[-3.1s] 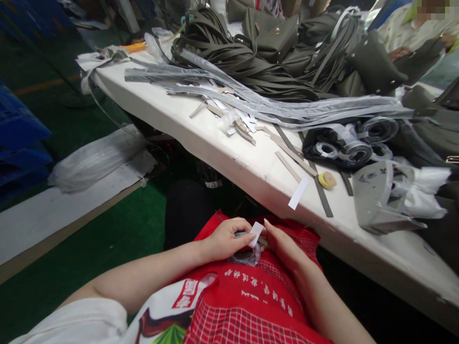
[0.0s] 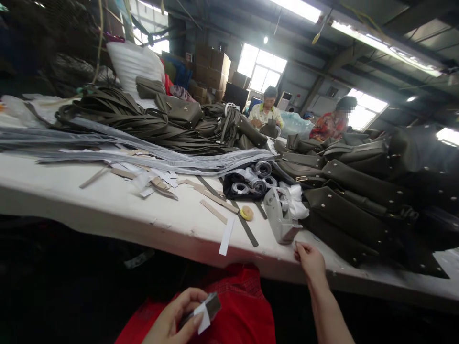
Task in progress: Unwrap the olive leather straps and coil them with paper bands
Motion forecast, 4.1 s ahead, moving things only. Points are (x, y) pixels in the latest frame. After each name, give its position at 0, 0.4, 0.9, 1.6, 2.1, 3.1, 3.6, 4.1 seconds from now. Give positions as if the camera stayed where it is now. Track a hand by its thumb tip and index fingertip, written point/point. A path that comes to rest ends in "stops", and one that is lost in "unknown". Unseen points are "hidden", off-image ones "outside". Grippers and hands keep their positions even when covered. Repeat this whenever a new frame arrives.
coiled olive strap in plastic wrap: (202, 311) (190, 298) (187, 292) (194, 291) (225, 212) (247, 157) stops
white and tan paper band: (202, 316) (194, 299) (188, 293) (192, 305) hidden hidden hidden hidden
left hand: (204, 311)/(207, 306) (195, 299)/(196, 288) (183, 293)/(189, 285) (188, 309)/(194, 293) (234, 208)/(236, 209) (233, 158)/(238, 149) (215, 166)/(218, 161) (219, 167)/(222, 161)
right hand: (294, 239)/(296, 245) (206, 294)/(209, 302) (189, 300)/(197, 310) (188, 305)/(184, 303) unknown

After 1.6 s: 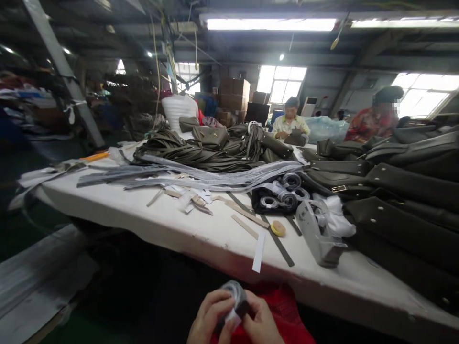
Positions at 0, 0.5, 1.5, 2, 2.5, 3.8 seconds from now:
coiled olive strap in plastic wrap: (232, 302) (256, 226) (273, 170) (274, 171) (274, 171) hidden
left hand: (228, 319)/(233, 305) (264, 222)/(266, 223) (259, 174)/(263, 164) (243, 182)/(246, 177) (247, 182)/(249, 177) (243, 194)/(245, 193)

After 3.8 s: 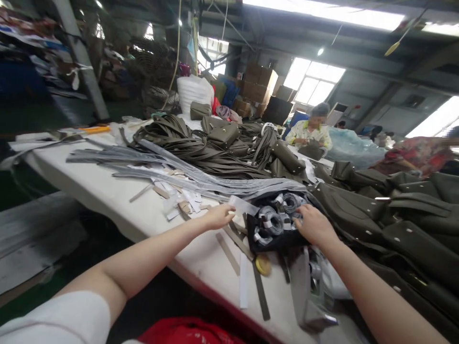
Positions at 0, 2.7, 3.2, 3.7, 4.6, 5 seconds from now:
long translucent plastic sleeve: (242, 207) outside (161, 301) outside (205, 305) (201, 294)
left hand: (234, 217)/(237, 214) outside (139, 288)/(145, 252) (208, 339)/outside (198, 336)/(203, 305) (204, 292)/(209, 307)

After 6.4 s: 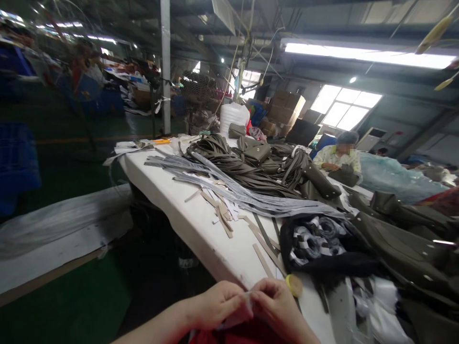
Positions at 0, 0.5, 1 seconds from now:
long translucent plastic sleeve: (242, 308) (248, 306) (253, 297)
left hand: (248, 294)/(253, 319) (254, 315)/(254, 333) (255, 298)/(251, 320)

